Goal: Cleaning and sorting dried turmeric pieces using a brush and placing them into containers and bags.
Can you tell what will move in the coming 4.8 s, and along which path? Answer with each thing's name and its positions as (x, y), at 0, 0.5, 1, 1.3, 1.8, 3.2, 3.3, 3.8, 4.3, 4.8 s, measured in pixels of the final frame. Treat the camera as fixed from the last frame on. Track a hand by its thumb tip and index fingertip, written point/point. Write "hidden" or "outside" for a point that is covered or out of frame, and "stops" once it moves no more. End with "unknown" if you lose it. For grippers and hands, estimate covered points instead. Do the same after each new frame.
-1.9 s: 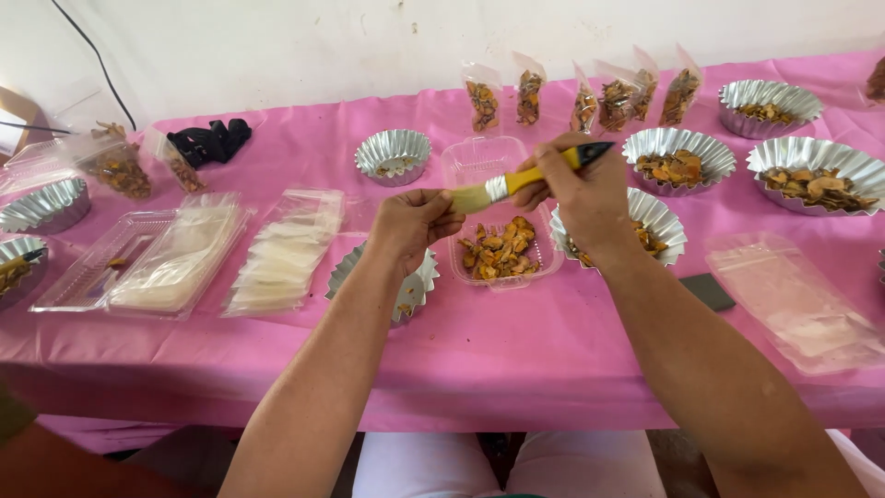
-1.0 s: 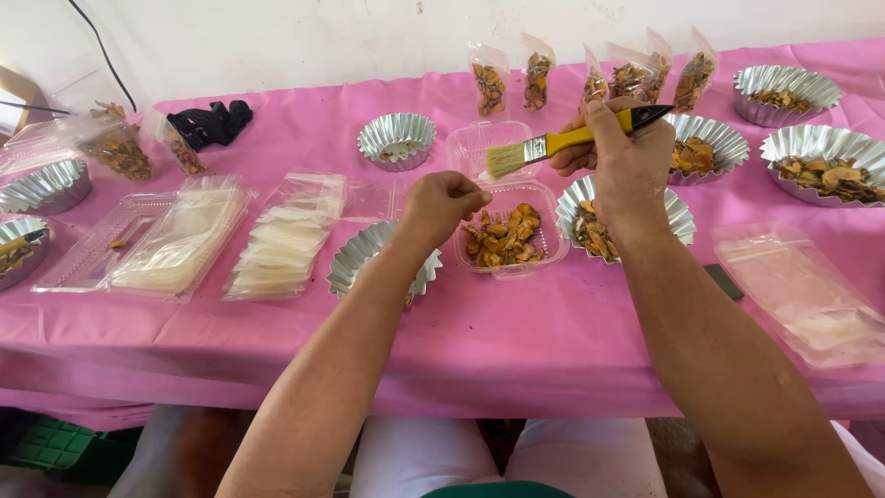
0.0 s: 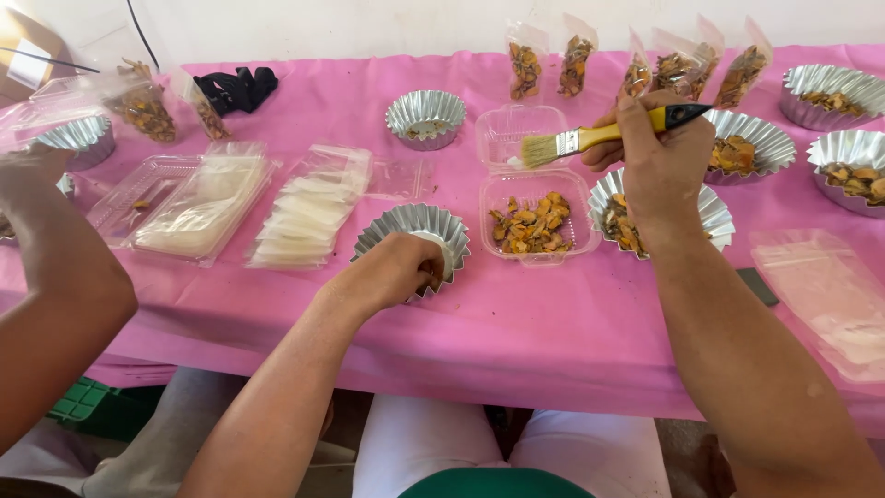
yellow-handled paintbrush: (602, 134) (592, 139) (574, 170) (588, 136) (597, 138) (583, 151) (584, 151) (587, 150) (584, 148) (675, 130)
nearly empty fluted metal tin: (412, 246) (412, 246) (412, 246) (412, 246) (412, 246) (423, 251) (420, 249) (367, 233) (371, 242) (397, 199)
small dried turmeric piece: (427, 281) (441, 224) (482, 183) (479, 179) hidden hidden hidden hidden hidden hidden
left hand: (414, 280)/(433, 286) (435, 226)/(440, 212) (476, 183)/(473, 166) (471, 182)/(467, 163) (494, 197)/(512, 177) (366, 244)/(361, 235) (365, 246)/(358, 237) (297, 232)/(294, 223) (313, 244)/(317, 242) (352, 194)/(346, 199)
right hand: (619, 98)/(600, 119) (613, 108)/(595, 127) (567, 139)/(562, 157) (598, 108)/(574, 123) (606, 110)/(590, 131) (596, 121)/(587, 143) (596, 124)/(589, 146) (592, 124)/(586, 145) (585, 128)/(576, 143) (690, 124)/(681, 128)

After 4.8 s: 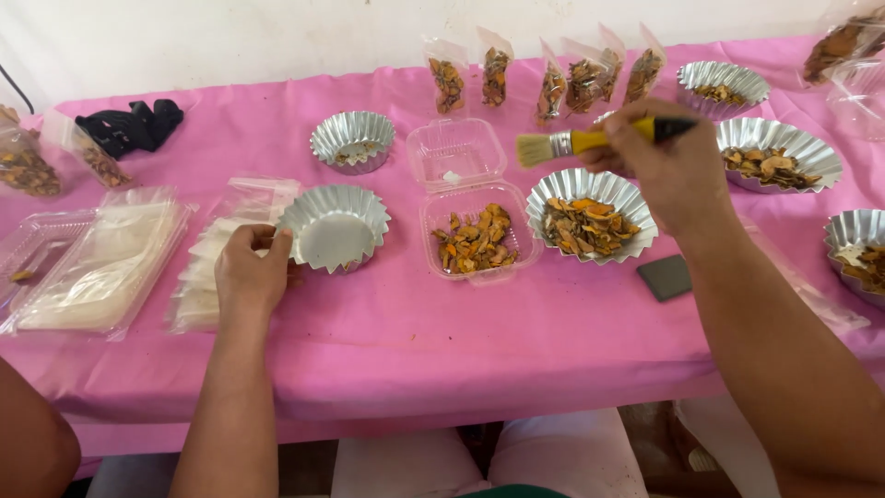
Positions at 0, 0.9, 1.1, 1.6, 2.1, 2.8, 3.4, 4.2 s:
yellow-handled paintbrush: (595, 140) (743, 271) (741, 265) (755, 257) stops
small clear zip bag: hidden hidden hidden hidden (292, 198) (267, 171) (445, 184) (489, 172)
left hand: (283, 230)/(277, 235) (400, 249)/(399, 251) (311, 271)/(333, 246) (291, 213)/(284, 226) (287, 217)/(285, 223) (229, 177)/(234, 177) (382, 186)/(385, 183) (491, 212)/(492, 114)
right hand: (606, 129)/(598, 133) (775, 311)/(729, 261) (747, 266)/(739, 238) (653, 271)/(647, 244) (666, 277)/(659, 256) (659, 278)/(650, 261) (529, 149)/(486, 128) (505, 153)/(495, 148)

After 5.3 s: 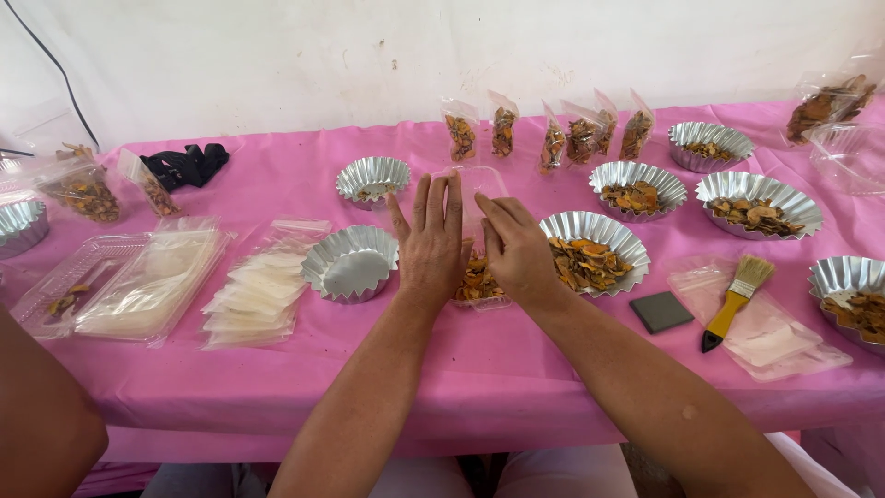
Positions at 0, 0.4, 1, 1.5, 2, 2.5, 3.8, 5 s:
small clear zip bag: (470, 221) (472, 218) (470, 225) (482, 224) (472, 218) (476, 223) (482, 201) (489, 207)
left hand: (467, 240)/(456, 174) (459, 233)/(456, 175) (436, 237)/(456, 178) (458, 240)/(468, 181) (466, 244)/(461, 181) (481, 254)/(468, 186) (487, 235)/(484, 211) (470, 225)/(472, 222)
right hand: (484, 218)/(473, 195) (478, 230)/(481, 190) (483, 234)/(473, 200) (492, 220)/(492, 199) (483, 230)/(477, 207) (482, 221)/(477, 216) (475, 219)/(481, 234) (478, 220)/(492, 240)

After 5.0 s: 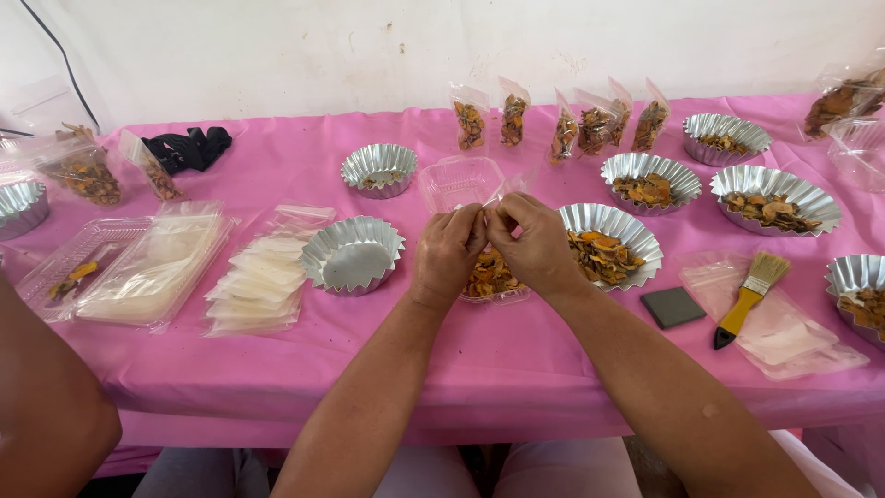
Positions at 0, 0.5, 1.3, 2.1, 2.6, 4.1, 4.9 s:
small clear zip bag: (501, 196) (502, 187) (492, 225) (491, 202) (527, 212) (519, 215) (516, 218)
left hand: (480, 215)/(483, 212) (491, 221)/(488, 192) (518, 266)/(488, 177) (507, 228)/(513, 196) (525, 258)/(495, 177) (517, 252)/(473, 167) (509, 258)/(481, 173)
right hand: (489, 210)/(503, 231) (503, 213)/(516, 231) (501, 225)/(497, 193) (502, 221)/(489, 200) (512, 211)/(510, 207) (515, 212)/(509, 195) (511, 226)/(501, 203)

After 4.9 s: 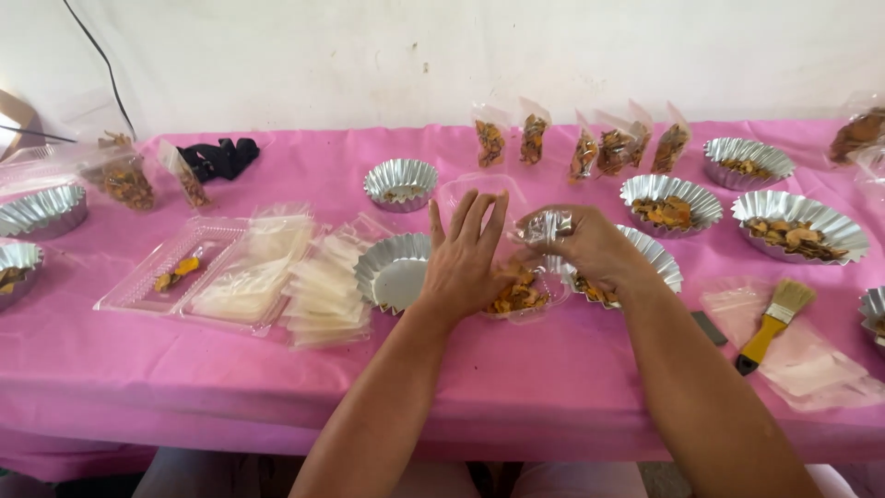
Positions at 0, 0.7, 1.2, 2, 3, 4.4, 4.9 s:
nearly empty fluted metal tin: (397, 273) (397, 273) (397, 273) (397, 273) (397, 273) (277, 184) (285, 189)
small clear zip bag: (536, 238) (529, 248) (514, 232) (513, 229) (510, 225) (164, 390) (226, 364)
left hand: (528, 277)/(503, 193) (523, 252)/(517, 193) (503, 245)/(489, 183) (494, 239)/(495, 193) (507, 235)/(507, 189) (204, 399)/(96, 342) (285, 355)/(198, 285)
right hand: (531, 245)/(522, 223) (515, 243)/(511, 231) (528, 219)/(528, 216) (523, 234)/(522, 226) (506, 243)/(500, 227) (318, 193)/(324, 206) (326, 209)/(325, 196)

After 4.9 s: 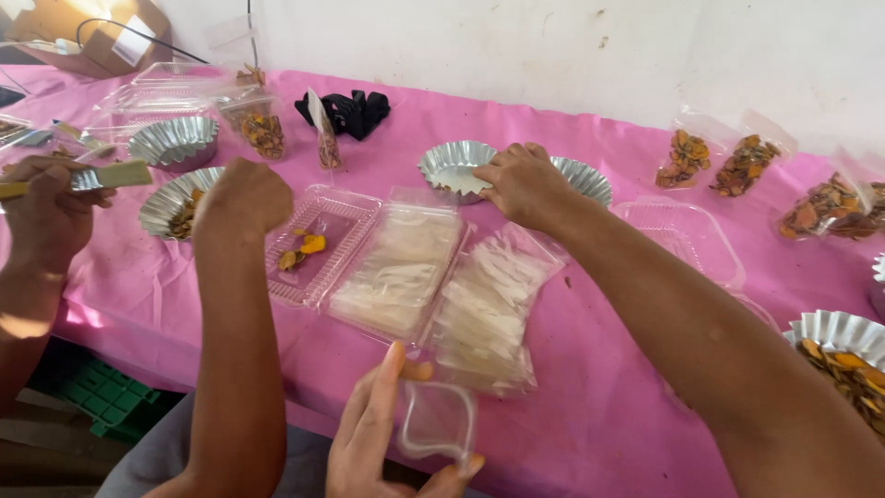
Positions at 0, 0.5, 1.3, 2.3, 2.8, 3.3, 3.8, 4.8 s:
nearly empty fluted metal tin: (459, 170) (500, 180) stops
small clear zip bag: (434, 421) (637, 236) (684, 262) (679, 251) (681, 253) (690, 265) (688, 264) (669, 250)
bunch of dried turmeric slices: hidden hidden hidden hidden (700, 323) (725, 244) (723, 259) (664, 262)
left hand: (498, 421)/(406, 306) (654, 259)/(632, 150) (679, 294)/(688, 188) (702, 275)/(635, 171) (693, 275)/(649, 178) (695, 289)/(687, 194) (693, 288)/(685, 195) (700, 259)/(606, 172)
right hand: (482, 195)/(479, 178) (747, 236)/(731, 220) (725, 331)/(700, 308) (724, 298)/(710, 278) (697, 327)/(681, 304) (718, 246)/(734, 225) (706, 252)/(729, 224) (692, 357)/(668, 320)

